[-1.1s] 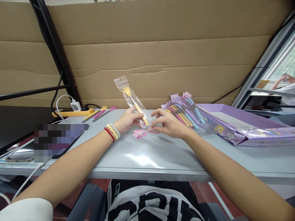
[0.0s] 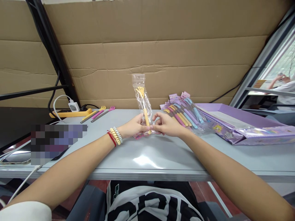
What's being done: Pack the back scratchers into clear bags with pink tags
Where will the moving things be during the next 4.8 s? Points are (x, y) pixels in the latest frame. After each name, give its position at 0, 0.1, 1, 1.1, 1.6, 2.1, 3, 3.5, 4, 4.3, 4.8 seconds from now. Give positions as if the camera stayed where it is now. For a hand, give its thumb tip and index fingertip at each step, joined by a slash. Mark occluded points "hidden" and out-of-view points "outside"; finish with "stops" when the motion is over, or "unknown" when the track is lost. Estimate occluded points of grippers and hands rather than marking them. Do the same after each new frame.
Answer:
yellow back scratcher in clear bag: (144, 106) (145, 107) (146, 116) (146, 114) (149, 109) (149, 116) (149, 119) (150, 120) (151, 119) (149, 117) (148, 117)
pink tag: (152, 130) (152, 130) (152, 130) (152, 130) (153, 129) (155, 131) (169, 115) (169, 112) (171, 112) (174, 111) (175, 111)
left hand: (156, 128)/(154, 119) (157, 128)/(156, 118) (145, 127)/(147, 123) (143, 125)/(146, 120) (142, 121)/(143, 120) (138, 123)/(139, 123) (138, 125)/(140, 124) (138, 124)/(140, 123) (138, 124)/(141, 123) (135, 123)/(138, 122) (134, 123)/(136, 123)
right hand: (150, 128)/(153, 122) (150, 128)/(152, 118) (154, 129)/(160, 128) (156, 128)/(161, 128) (156, 131)/(160, 130) (156, 136)/(160, 131) (170, 116)/(174, 118) (172, 114)/(175, 117) (172, 112)/(176, 115) (176, 112)/(176, 106) (175, 109)/(174, 110)

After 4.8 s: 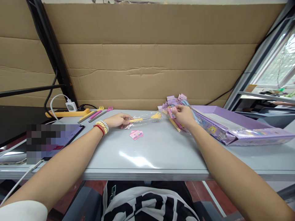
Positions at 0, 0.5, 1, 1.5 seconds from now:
right hand: (172, 111)/(171, 111) (170, 110)/(172, 111) (168, 114)/(173, 113) (169, 116)/(167, 115)

